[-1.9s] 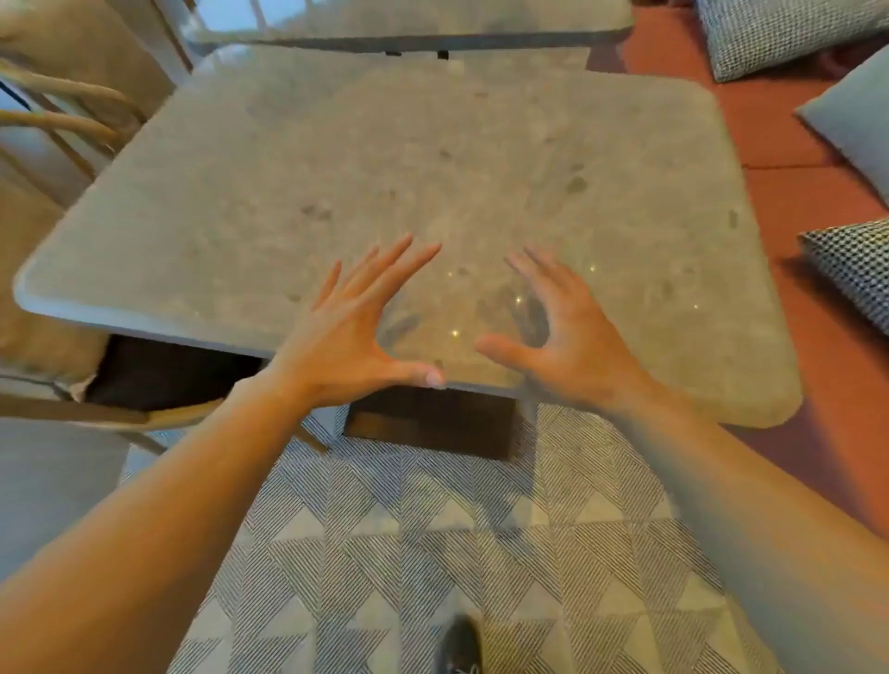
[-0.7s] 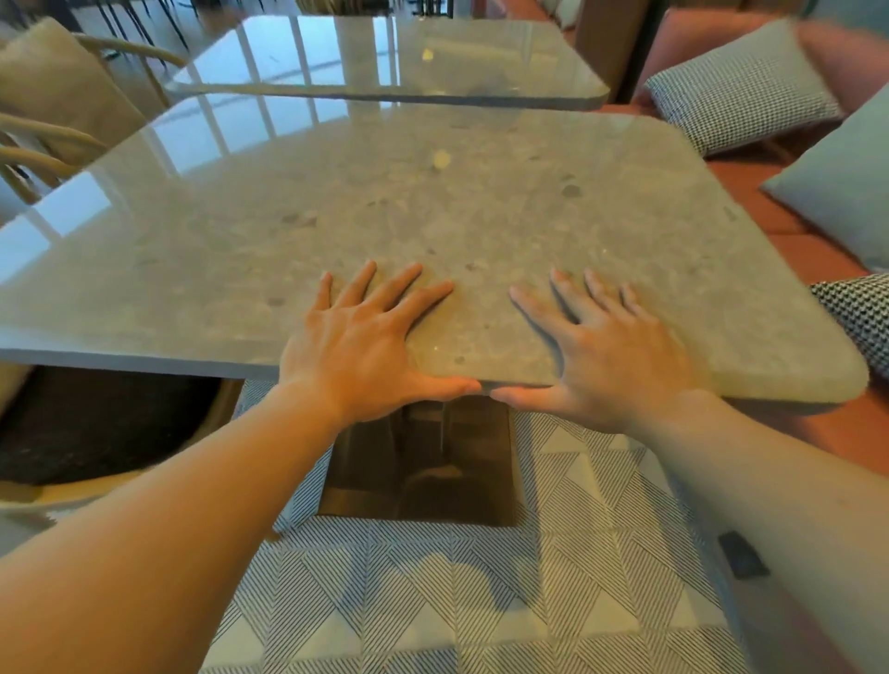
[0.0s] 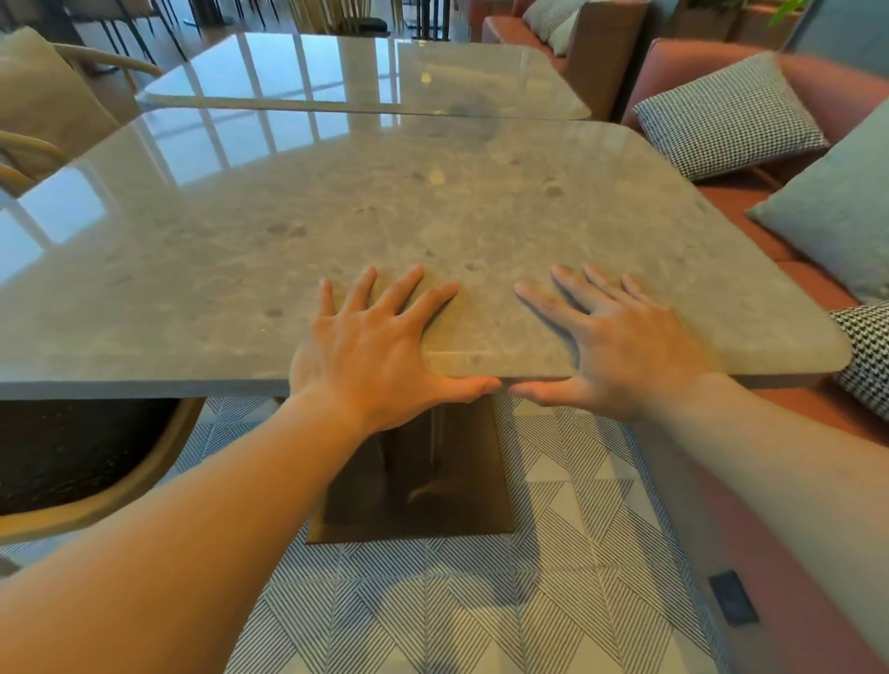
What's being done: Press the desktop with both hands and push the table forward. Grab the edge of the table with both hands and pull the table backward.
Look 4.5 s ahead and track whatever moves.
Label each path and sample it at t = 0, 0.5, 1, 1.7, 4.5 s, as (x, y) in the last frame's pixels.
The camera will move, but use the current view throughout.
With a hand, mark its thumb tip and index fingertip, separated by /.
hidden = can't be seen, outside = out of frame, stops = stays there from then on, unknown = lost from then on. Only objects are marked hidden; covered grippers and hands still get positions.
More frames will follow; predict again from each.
gray marble table: (396, 222) (389, 211) (380, 195) (370, 205) (326, 189)
left hand: (498, 380)/(454, 269) (498, 383)/(454, 277) (252, 391)/(255, 265) (245, 378)/(257, 263) outside
right hand: (508, 391)/(518, 295) (505, 383)/(529, 310) (429, 391)/(481, 320) (360, 387)/(396, 306) outside

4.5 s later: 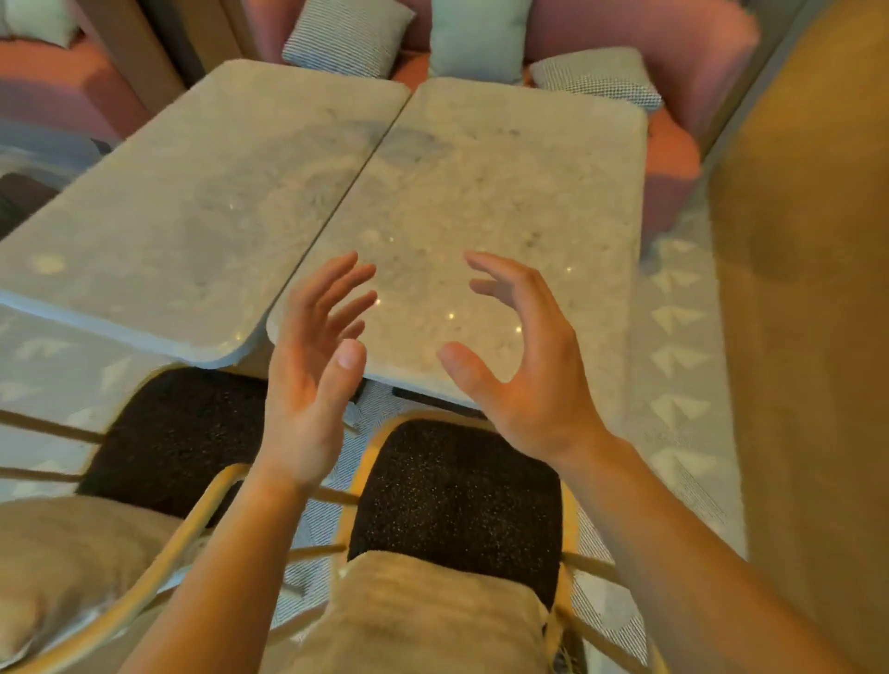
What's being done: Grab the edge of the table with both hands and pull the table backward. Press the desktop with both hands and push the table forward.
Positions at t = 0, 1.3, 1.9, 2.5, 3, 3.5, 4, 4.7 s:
gray marble table: (500, 208) (500, 208) (480, 221) (447, 254) (427, 248) (297, 289) stops
left hand: (358, 327)/(355, 257) (308, 346)/(319, 361) (323, 326)/(323, 335) (309, 354)/(304, 361) (284, 359)/(296, 368) unknown
right hand: (440, 342)/(463, 262) (458, 381)/(453, 388) (478, 363)/(482, 364) (464, 390)/(470, 394) (427, 409)/(423, 415) unknown

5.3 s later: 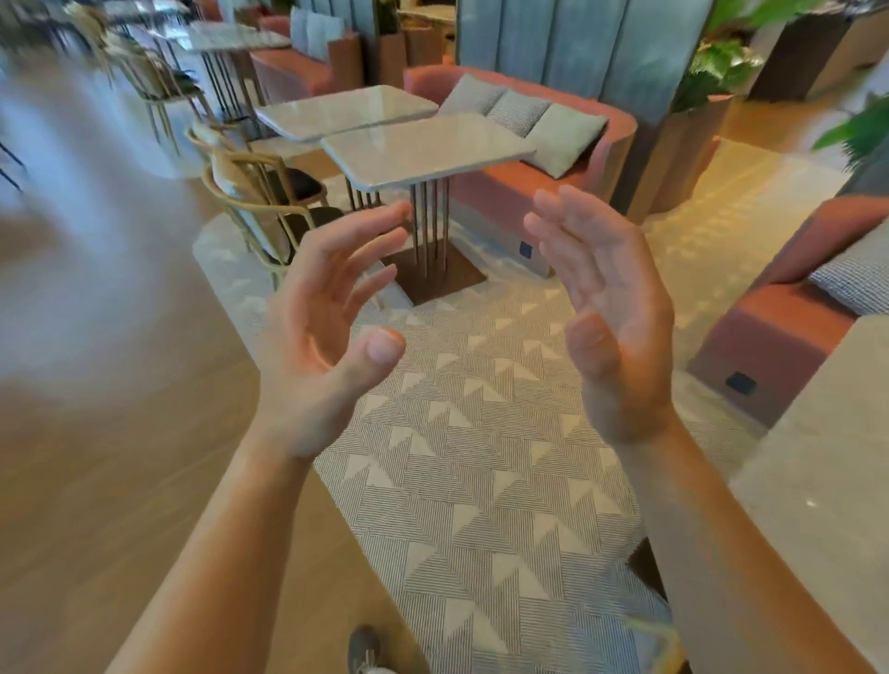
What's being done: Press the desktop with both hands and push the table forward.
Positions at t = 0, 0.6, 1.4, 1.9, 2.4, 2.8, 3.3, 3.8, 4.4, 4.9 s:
left hand: (395, 308)/(391, 220) (324, 80)/(335, 63) (427, 50)/(421, 52) (446, 58)/(440, 59) (478, 97)/(465, 92) (476, 119)/(451, 119) (471, 159)/(453, 152) (471, 165)/(450, 153) (470, 161)/(449, 151) (470, 156)/(448, 148)
right hand: (573, 291)/(547, 204) (390, 83)/(410, 78) (463, 48)/(464, 50) (469, 60)/(469, 61) (494, 92)/(489, 92) (489, 115)/(485, 113) (472, 153)/(471, 147) stops

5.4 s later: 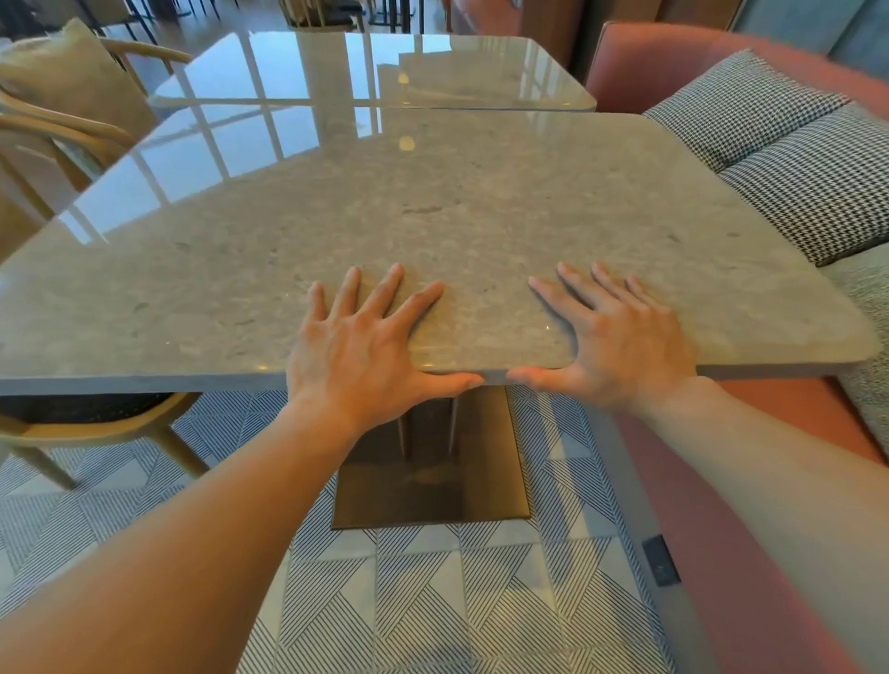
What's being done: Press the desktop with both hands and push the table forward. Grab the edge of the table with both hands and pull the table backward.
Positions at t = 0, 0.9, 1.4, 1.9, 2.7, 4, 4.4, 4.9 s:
gray marble table: (417, 215) (421, 208) (433, 224) (433, 224) (433, 224) (433, 224) (433, 224) (383, 232)
left hand: (483, 375)/(438, 273) (503, 357)/(450, 270) unknown
right hand: (506, 371)/(534, 282) (528, 356)/(545, 272) unknown

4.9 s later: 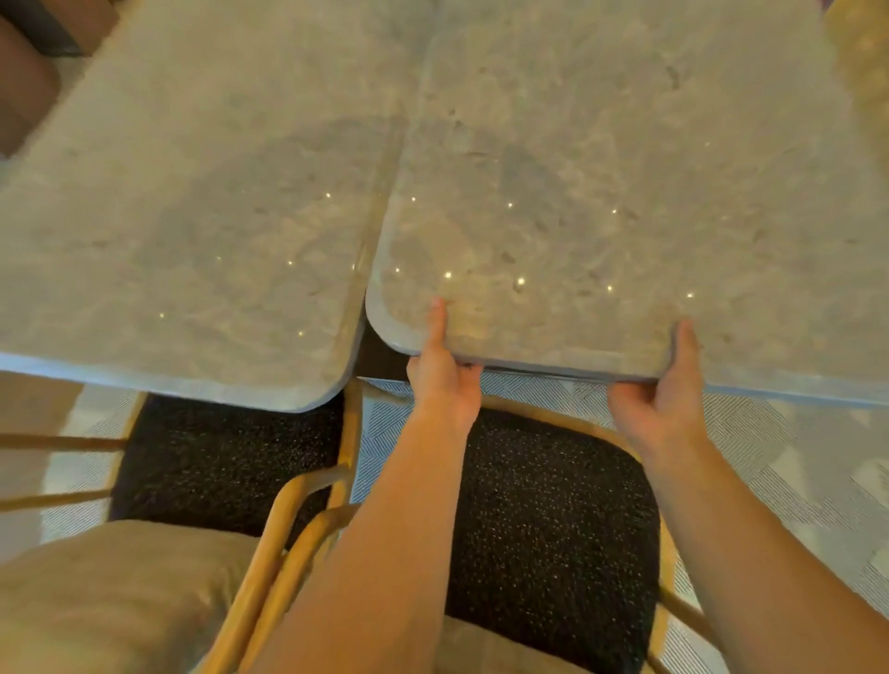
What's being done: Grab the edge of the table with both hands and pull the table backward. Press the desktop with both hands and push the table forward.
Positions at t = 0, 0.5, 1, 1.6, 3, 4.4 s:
gray marble table: (632, 146) (636, 153) (630, 178) (642, 179) hidden hidden
left hand: (448, 296)/(438, 310) (456, 321)/(441, 332) (445, 366)/(429, 370) (436, 389)/(427, 388) unknown
right hand: (669, 316)/(645, 312) (665, 324)/(652, 322) (668, 378)/(658, 380) (671, 421)/(626, 420) unknown

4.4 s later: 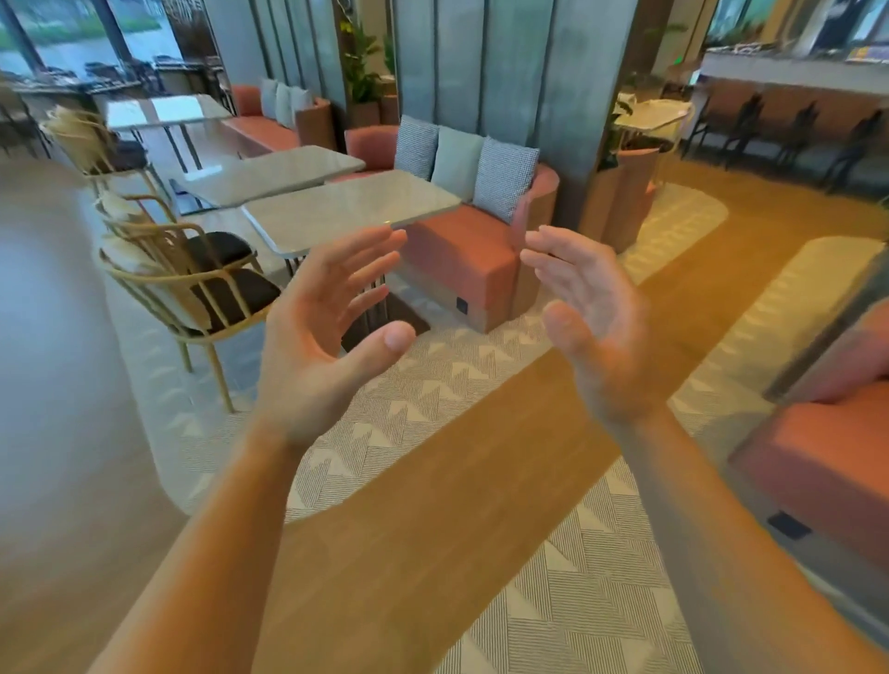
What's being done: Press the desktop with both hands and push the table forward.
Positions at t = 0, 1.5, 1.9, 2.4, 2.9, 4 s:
left hand: (409, 310)/(386, 227) (414, 133)/(396, 129) (385, 178)/(366, 167) (384, 224)/(365, 215) (378, 226)/(360, 218) (382, 214)/(362, 206)
right hand: (551, 287)/(538, 227) (425, 132)/(417, 132) (397, 166)/(394, 165) (382, 218)/(380, 212) (386, 229)/(381, 216) (388, 219)/(381, 206)

